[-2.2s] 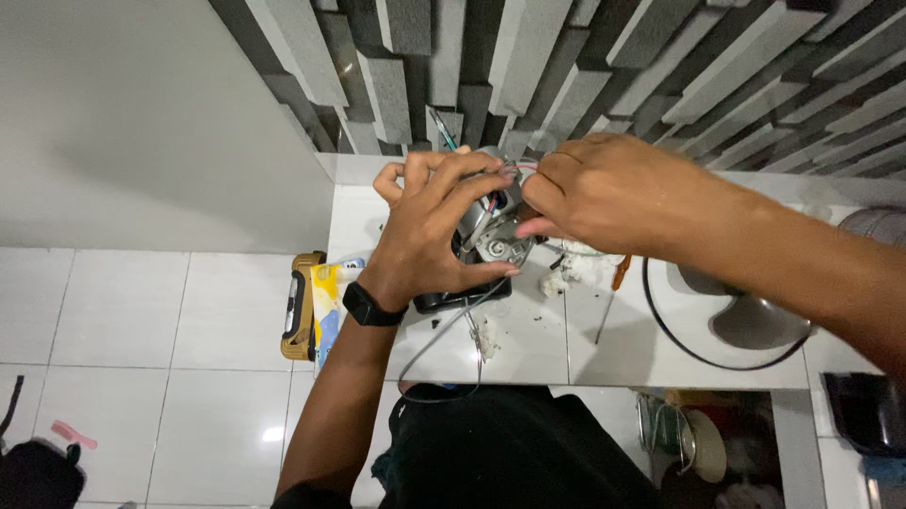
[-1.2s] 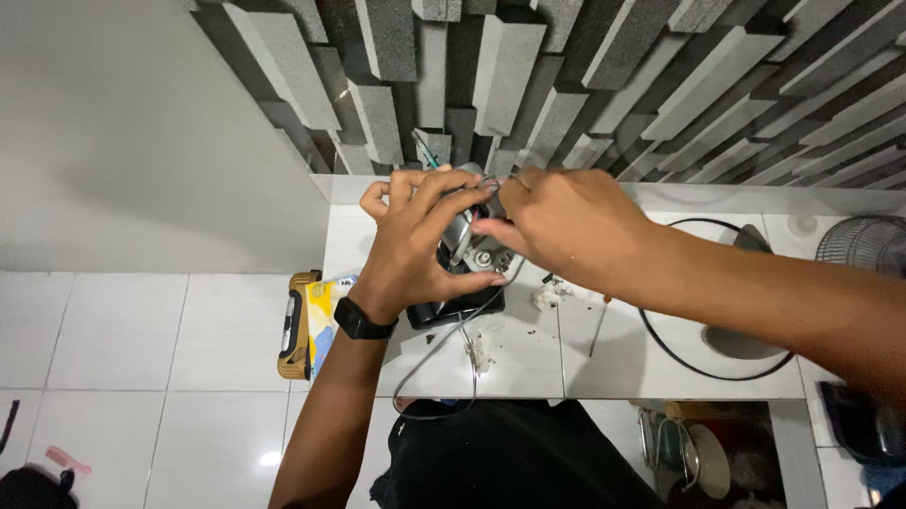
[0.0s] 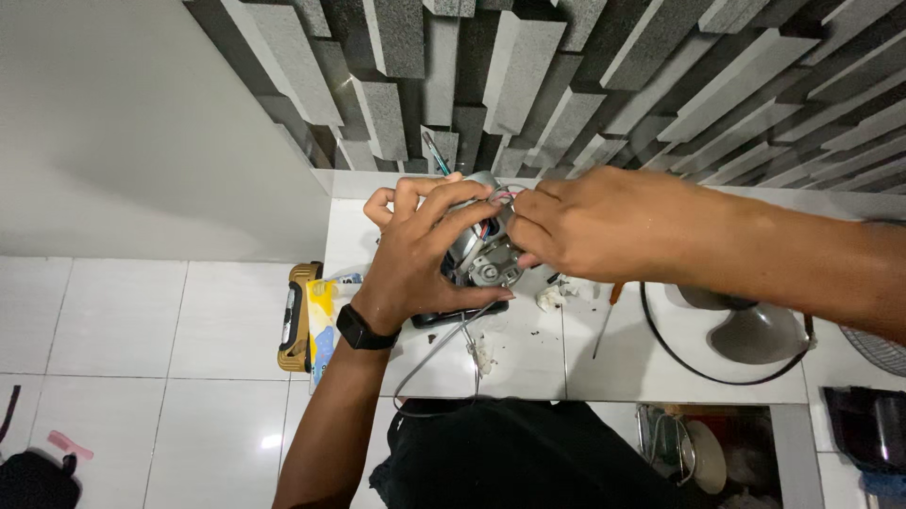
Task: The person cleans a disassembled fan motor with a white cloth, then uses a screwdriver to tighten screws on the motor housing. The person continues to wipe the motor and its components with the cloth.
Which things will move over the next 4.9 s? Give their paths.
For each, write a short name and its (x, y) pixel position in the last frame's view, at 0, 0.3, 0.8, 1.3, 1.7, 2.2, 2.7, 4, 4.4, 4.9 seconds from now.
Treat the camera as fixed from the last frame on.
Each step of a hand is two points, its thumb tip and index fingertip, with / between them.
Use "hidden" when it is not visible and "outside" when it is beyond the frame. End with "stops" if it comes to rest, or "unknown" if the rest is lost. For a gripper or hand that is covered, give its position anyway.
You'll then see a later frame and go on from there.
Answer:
stubby brown screwdriver: (525, 232) (526, 231) (528, 228) (532, 225) (535, 222) (538, 219) (543, 237) (521, 242) (538, 239) (531, 240)
right hand: (552, 258)/(534, 226) (501, 250)/(539, 215) (583, 226)/(531, 203) (578, 234)/(509, 212) (508, 273)/(538, 228) (531, 251)/(542, 211) (542, 267)/(540, 229) (517, 271)/(532, 230) (541, 263)/(571, 226) (549, 267)/(524, 226)

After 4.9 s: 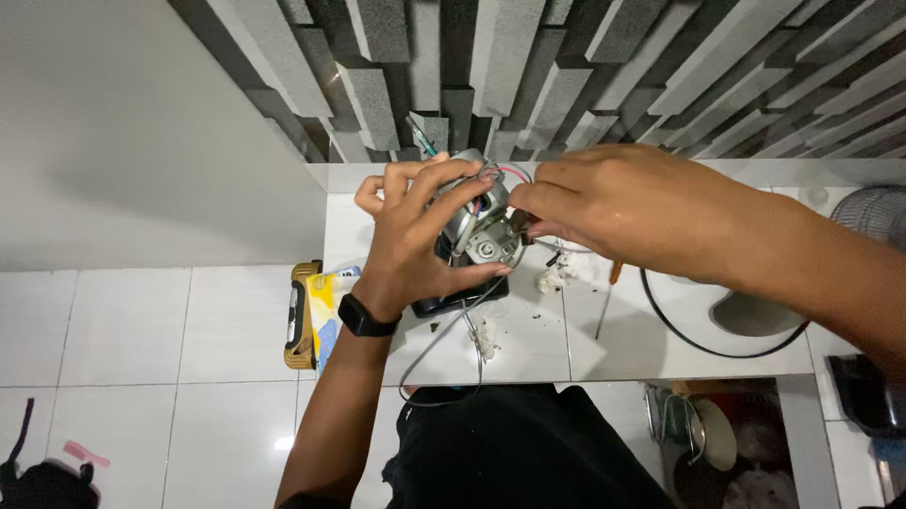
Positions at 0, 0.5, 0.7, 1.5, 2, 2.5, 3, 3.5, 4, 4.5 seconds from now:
stubby brown screwdriver: (521, 221) (520, 227) (520, 226) (510, 224) (532, 206) (520, 209) (511, 217) (516, 218) (510, 220) (513, 210)
left hand: (509, 274)/(490, 185) (525, 243)/(485, 184) (527, 238)/(484, 184) (521, 227)/(480, 178) (524, 239)/(483, 181) (529, 243)/(486, 182) (521, 242)/(485, 183) (516, 239)/(485, 184) (522, 242)/(484, 184) (513, 244)/(479, 180)
right hand: (539, 248)/(513, 207) (548, 246)/(534, 205) (552, 242)/(535, 203) (526, 255)/(537, 209) (541, 243)/(525, 198) (523, 233)/(514, 198) (519, 239)/(507, 199) (508, 233)/(547, 201) (543, 245)/(518, 203) (493, 226)/(539, 193)

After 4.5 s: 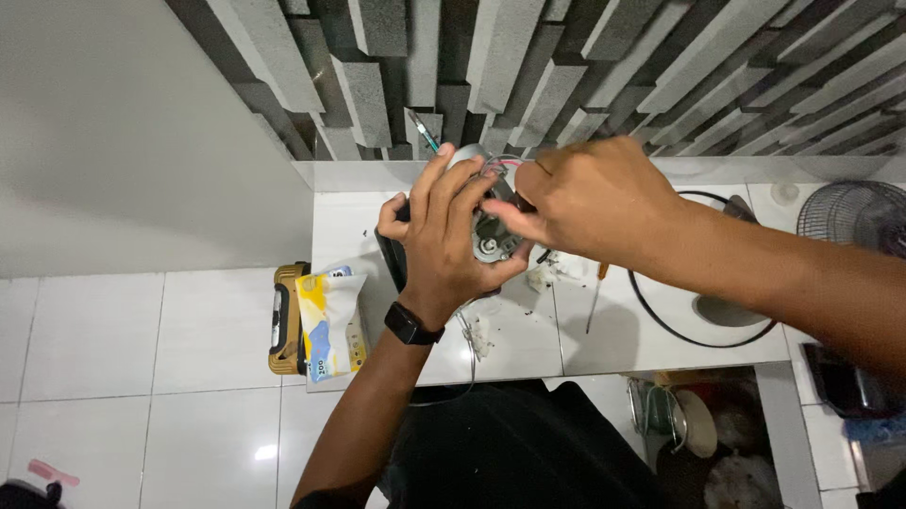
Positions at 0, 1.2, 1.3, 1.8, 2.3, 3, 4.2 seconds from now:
stubby brown screwdriver: (522, 205) (511, 211) (516, 211) (521, 223) (526, 209) (533, 250) (525, 252)
left hand: (520, 239)/(488, 176) (524, 241)/(489, 179) (522, 236)/(489, 180) (528, 241)/(490, 185) (522, 237)/(489, 179) (522, 269)/(501, 183) (514, 252)/(497, 180)
right hand: (503, 221)/(547, 188) (511, 236)/(516, 187) (528, 237)/(518, 189) (537, 236)/(534, 190) (510, 235)/(551, 200) (561, 278)/(542, 237) (507, 264)/(558, 239)

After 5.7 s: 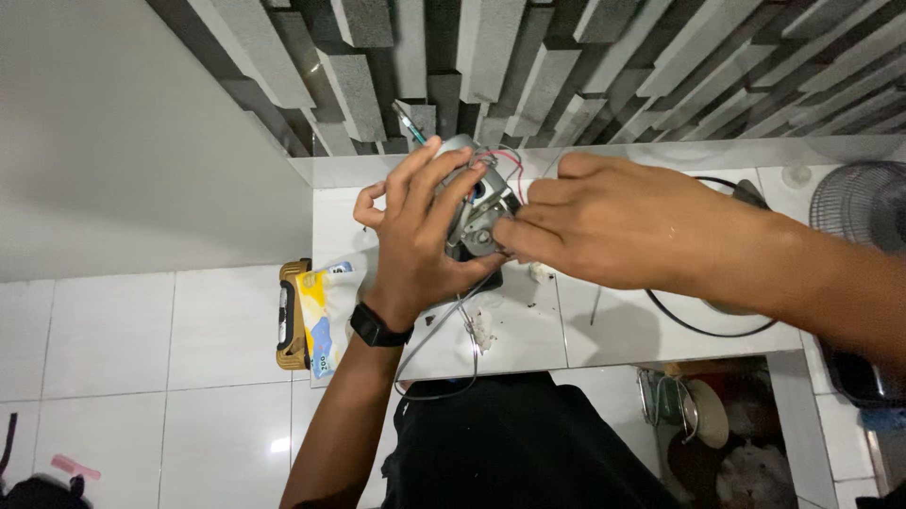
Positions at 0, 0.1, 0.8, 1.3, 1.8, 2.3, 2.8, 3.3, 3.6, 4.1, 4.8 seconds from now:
right hand: (568, 244)/(508, 225) (565, 245)/(522, 228) (515, 265)/(513, 219) (520, 274)/(535, 229) (526, 262)/(516, 218) (511, 272)/(549, 234) (542, 256)/(505, 220) (518, 260)/(561, 233) (534, 283)/(515, 236) (518, 269)/(553, 236) (523, 267)/(534, 235)

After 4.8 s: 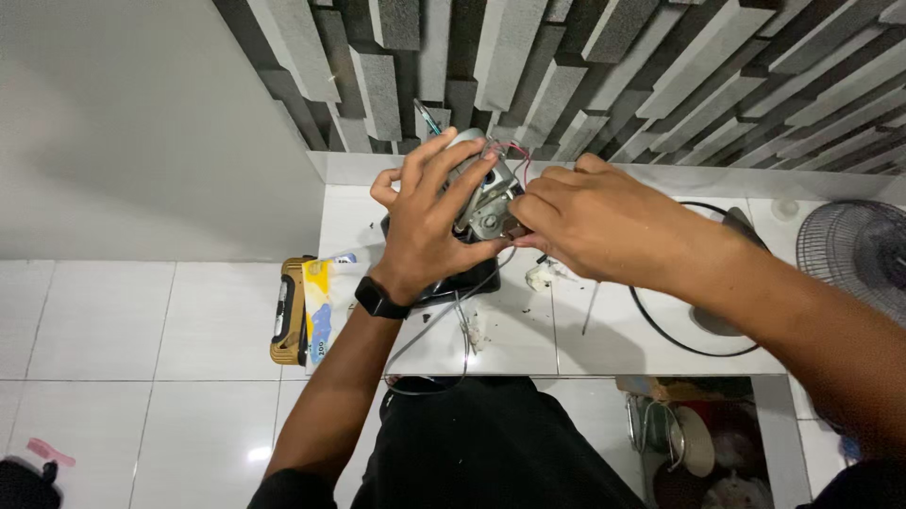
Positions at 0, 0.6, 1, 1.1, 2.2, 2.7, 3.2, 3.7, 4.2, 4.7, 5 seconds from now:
silver fan motor on black base: (486, 185) (485, 179) (490, 184) (488, 184) (489, 176) (489, 179) (491, 179) (486, 170) (483, 204) stops
stubby brown screwdriver: (517, 229) (514, 224) (517, 229) (515, 228) (495, 212) (486, 219) (481, 224) (481, 205) (574, 243) (520, 313) hidden
white tissue cloth: hidden hidden hidden hidden hidden hidden hidden hidden hidden (353, 297) (350, 324)
left hand: (507, 242)/(494, 158) (505, 240)/(492, 157) (514, 243)/(492, 160) (518, 242)/(491, 160) (469, 228)/(461, 215) (471, 229)/(459, 216) (471, 233)/(455, 220) (464, 221)/(450, 216) (430, 246)/(421, 234) (357, 319)/(331, 309) (356, 343)/(349, 326)
right hand: (526, 248)/(537, 219) (516, 250)/(507, 206) (522, 253)/(537, 221) (514, 252)/(536, 219) (508, 237)/(496, 196) (512, 234)/(488, 207) (501, 244)/(508, 213) (477, 233)/(513, 203) (588, 253)/(597, 233) (514, 314)/(523, 310) (472, 336)/(474, 307)

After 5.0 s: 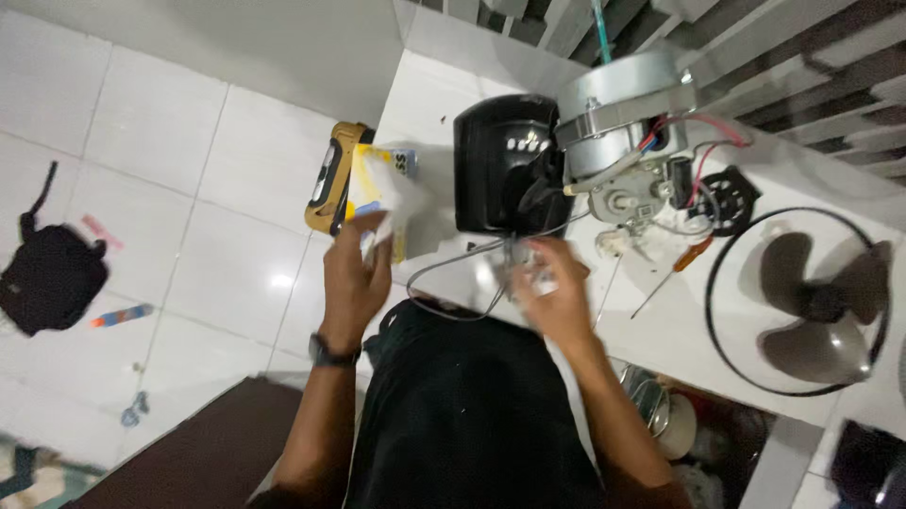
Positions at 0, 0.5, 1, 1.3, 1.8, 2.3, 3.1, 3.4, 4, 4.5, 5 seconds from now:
silver fan motor on black base: (627, 139) (627, 139) (627, 139) (579, 139) (587, 127) (582, 108) (595, 68) (590, 69) (594, 73) (594, 73) (593, 65)
white tissue cloth: (385, 219) (531, 216) (495, 192) (586, 269) (584, 227) (591, 214) (609, 171) (620, 173) (625, 174) hidden hidden
left hand: (386, 242)/(383, 221) (458, 206)/(467, 163) (494, 149)/(527, 63) (527, 211)/(528, 69) (562, 182)/(542, 88) (577, 180)/(541, 97) (572, 165)/(537, 85) (568, 169)/(535, 90) (581, 191)/(529, 92) (576, 181)/(547, 132) (545, 156)/(540, 129)
right hand: (514, 271)/(528, 240) (495, 273)/(502, 237) (479, 249)/(482, 242) (585, 251)/(619, 211) (558, 196)/(609, 167) (548, 192)/(607, 153) (573, 143)/(604, 109) (582, 144)/(613, 113) (629, 178)/(643, 149) (571, 117)/(585, 89) (568, 110)/(584, 83)

